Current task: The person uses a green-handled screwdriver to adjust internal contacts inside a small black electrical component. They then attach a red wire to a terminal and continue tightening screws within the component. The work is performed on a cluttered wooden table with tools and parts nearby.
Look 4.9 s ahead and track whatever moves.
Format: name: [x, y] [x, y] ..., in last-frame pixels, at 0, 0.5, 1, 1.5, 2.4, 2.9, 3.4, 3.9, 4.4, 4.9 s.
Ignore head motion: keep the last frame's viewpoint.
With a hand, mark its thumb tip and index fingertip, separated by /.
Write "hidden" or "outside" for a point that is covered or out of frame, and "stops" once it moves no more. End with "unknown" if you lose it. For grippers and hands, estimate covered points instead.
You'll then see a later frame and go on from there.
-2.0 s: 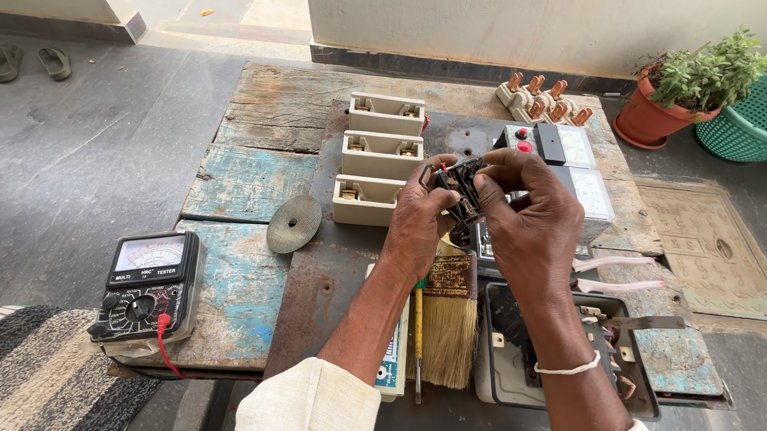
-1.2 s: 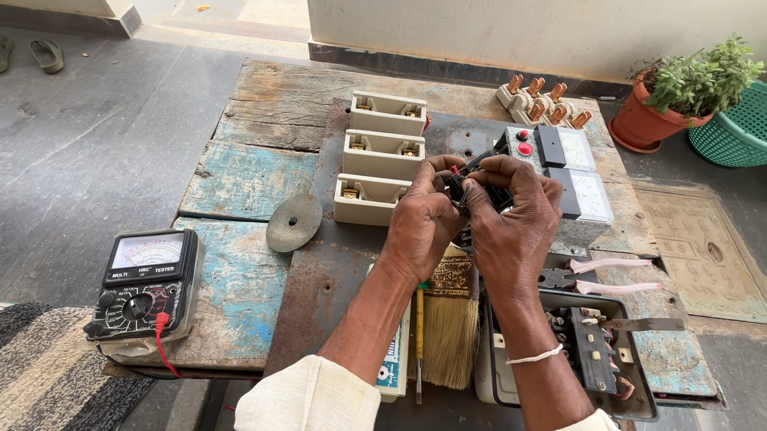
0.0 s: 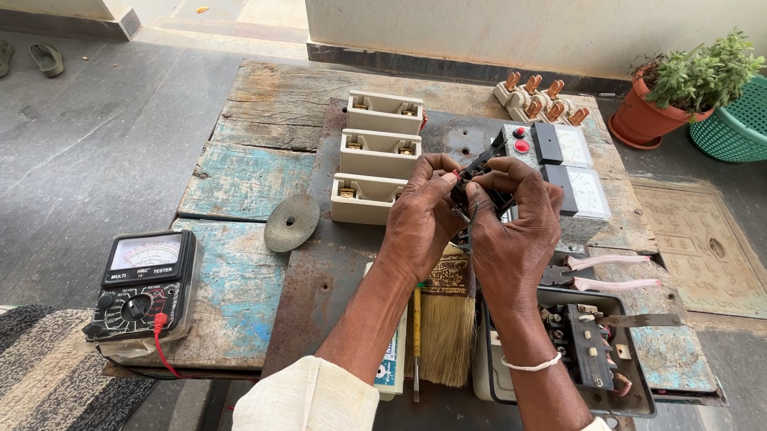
small black electrical component: [476, 182] [477, 183] [476, 185] [477, 185] [480, 184] [483, 184] [485, 185] [485, 187] [485, 187] [496, 195]
left hand: [449, 176]/[455, 168] [451, 176]/[456, 169] [452, 176]/[456, 171] [457, 181]/[452, 174] [459, 182]/[458, 180] [459, 181]/[461, 179] [455, 176]/[464, 179] [463, 181]/[462, 178] stops
right hand: [470, 191]/[488, 167] [465, 192]/[485, 169] [464, 191]/[482, 171] [466, 199]/[491, 164] [472, 194]/[517, 153] [470, 190]/[518, 148] [475, 193]/[524, 149] [472, 190]/[523, 149] [477, 193]/[528, 148] [472, 200]/[529, 156]

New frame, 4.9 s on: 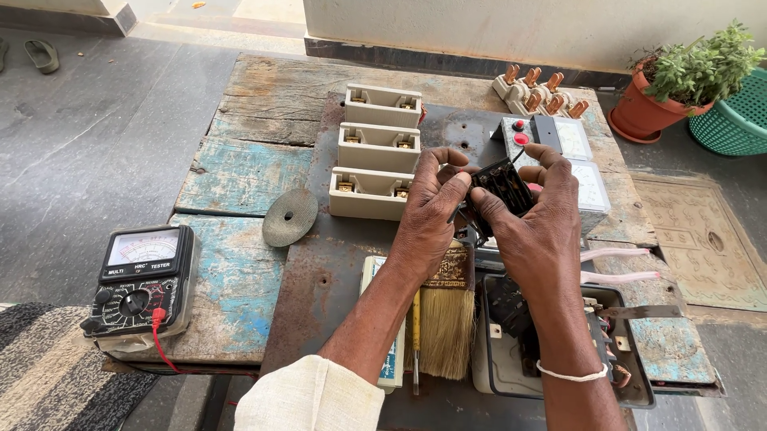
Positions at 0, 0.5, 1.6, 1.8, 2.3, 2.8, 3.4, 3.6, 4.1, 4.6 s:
small black electrical component: [496, 190] [501, 188] [450, 151] [442, 151] [440, 154] [413, 142] [432, 153] [438, 153] [445, 153] [450, 151]
green-handled screwdriver: [416, 308] [416, 308] [416, 308] [414, 308] [423, 307] [470, 235] [438, 238] [435, 240] [550, 178] [535, 171]
left hand: [464, 176]/[463, 163] [466, 178]/[468, 174] [414, 159]/[429, 144] [407, 159]/[422, 144] [405, 161]/[420, 146] [382, 158]/[394, 141] [399, 163]/[413, 145] [406, 162]/[422, 146] [414, 162]/[424, 142] [419, 165]/[425, 146]
right hand: [473, 196]/[530, 150] [488, 197]/[549, 135] [427, 255]/[436, 212] [420, 256]/[429, 217] [410, 258]/[422, 232] [483, 184]/[482, 188] [420, 241]/[423, 231] [423, 252]/[431, 252] [491, 183]/[522, 163] [476, 164]/[506, 145]

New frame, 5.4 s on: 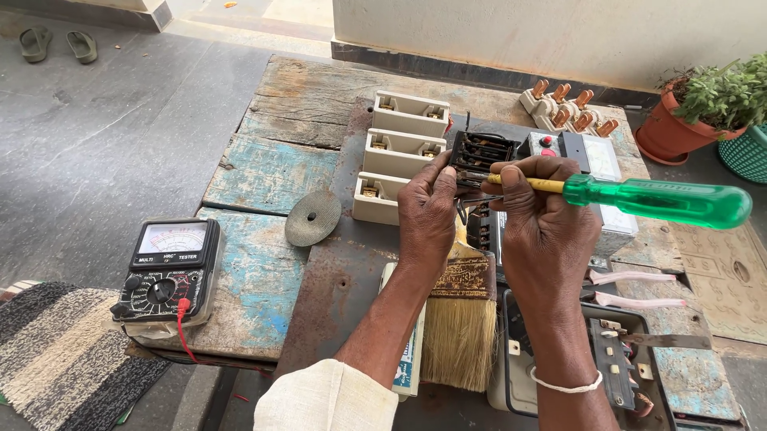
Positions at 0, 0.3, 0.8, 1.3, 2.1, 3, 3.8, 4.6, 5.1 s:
green-handled screwdriver: [584, 190] [583, 190] [579, 192] [577, 200] [548, 229] [586, 224] [588, 223] [575, 225] [585, 225]
right hand: [505, 170]/[512, 173] [505, 172]/[510, 172] [504, 171]/[509, 174] [506, 173]/[508, 176] [489, 192]/[497, 192] [517, 184]/[521, 192] [517, 187]/[524, 192] [504, 190]/[509, 193] [519, 189]/[521, 193]

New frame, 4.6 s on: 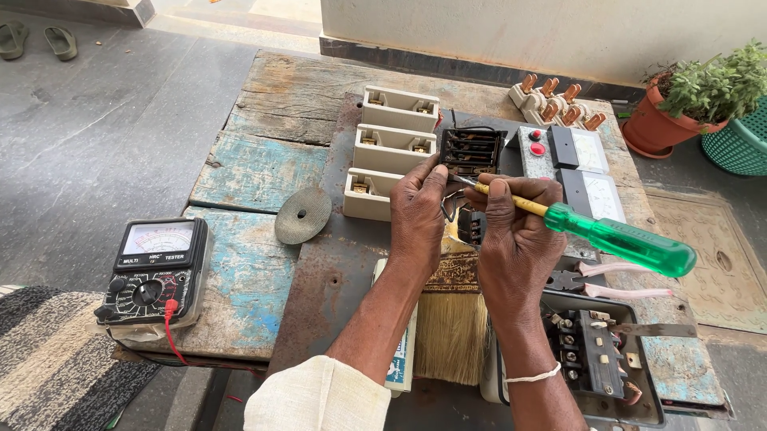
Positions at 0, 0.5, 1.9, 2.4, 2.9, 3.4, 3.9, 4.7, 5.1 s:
small black electrical component: [471, 153] [473, 155] [473, 157] [478, 160] [490, 166] [501, 167] [507, 169] [520, 183] [568, 197]
green-handled screwdriver: [563, 218] [573, 218] [570, 215] [571, 210] [588, 189] [605, 189] [616, 173] [624, 171] [704, 199]
left hand: [441, 166]/[455, 152] [437, 170]/[455, 153] [442, 171]/[457, 158] [448, 171]/[460, 159] [462, 175]/[475, 166] [470, 176]/[484, 168] [484, 178]/[501, 172] [505, 190]/[526, 189] [550, 205]/[569, 206]
right hand: [494, 185]/[499, 188] [509, 184]/[511, 188] [506, 182]/[509, 186] [507, 178]/[509, 183] [515, 170]/[520, 175] [528, 169]/[534, 178] [533, 163]/[540, 171] [553, 171]/[561, 182] [621, 191]/[625, 204]

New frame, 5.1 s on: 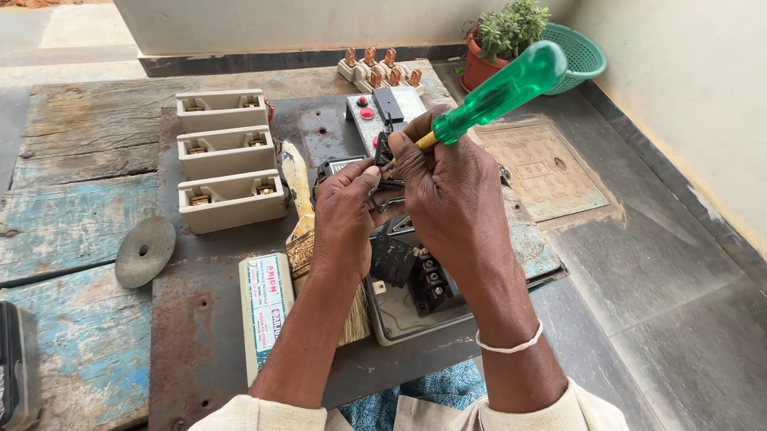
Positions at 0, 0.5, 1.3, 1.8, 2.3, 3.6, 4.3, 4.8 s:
small black electrical component: [385, 156] [439, 166] [513, 193] [527, 209] [516, 215] [528, 200] [528, 200] [520, 197]
green-handled screwdriver: [453, 125] [519, 139] [613, 190] [630, 200] [619, 201] [613, 218] [598, 218] [588, 214]
left hand: [372, 168]/[390, 163] [429, 174]/[447, 167] [501, 197]/[517, 196] [526, 202]/[542, 200] [525, 203]/[542, 203] [515, 205]/[532, 207] [514, 210]/[532, 211] [504, 209]/[520, 208]
right hand: [395, 138]/[406, 148] [462, 147]/[469, 156] [555, 182]/[555, 191] [573, 192]/[577, 196] [571, 193]/[574, 206] [557, 198]/[556, 204] [549, 203]/[549, 207] [541, 197]/[540, 205]

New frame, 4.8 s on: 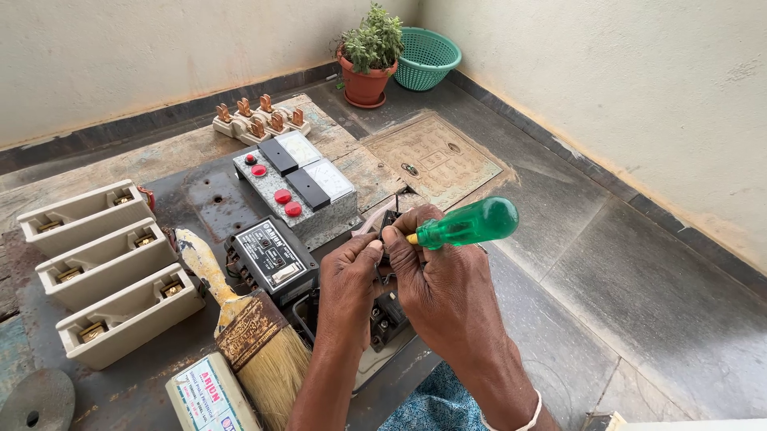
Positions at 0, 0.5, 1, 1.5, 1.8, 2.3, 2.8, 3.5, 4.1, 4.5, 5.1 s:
small black electrical component: [388, 224] [385, 224] [395, 230] [425, 221] [453, 217] [489, 217] [519, 217] [530, 221] [526, 223] [524, 225] [530, 224]
green-handled screwdriver: [435, 233] [434, 235] [444, 233] [475, 233] [504, 230] [545, 227] [582, 227] [601, 234] [596, 236] [596, 237] [602, 235]
left hand: [376, 242]/[394, 233] [374, 242]/[392, 235] [388, 240]/[404, 232] [421, 233]/[436, 234] [448, 230]/[464, 233] [483, 228]/[496, 236] [512, 228]/[521, 240] [521, 233]/[533, 234] [516, 235]/[527, 235] [514, 237]/[525, 237] [523, 238]/[527, 238]
right hand: [388, 233]/[394, 236] [387, 237]/[393, 240] [403, 234]/[407, 235] [441, 230]/[439, 235] [473, 229]/[470, 232] [515, 226]/[509, 231] [553, 221]/[547, 226] [569, 223]/[563, 231] [560, 227]/[553, 235] [560, 226]/[554, 236] [569, 225]/[566, 235]

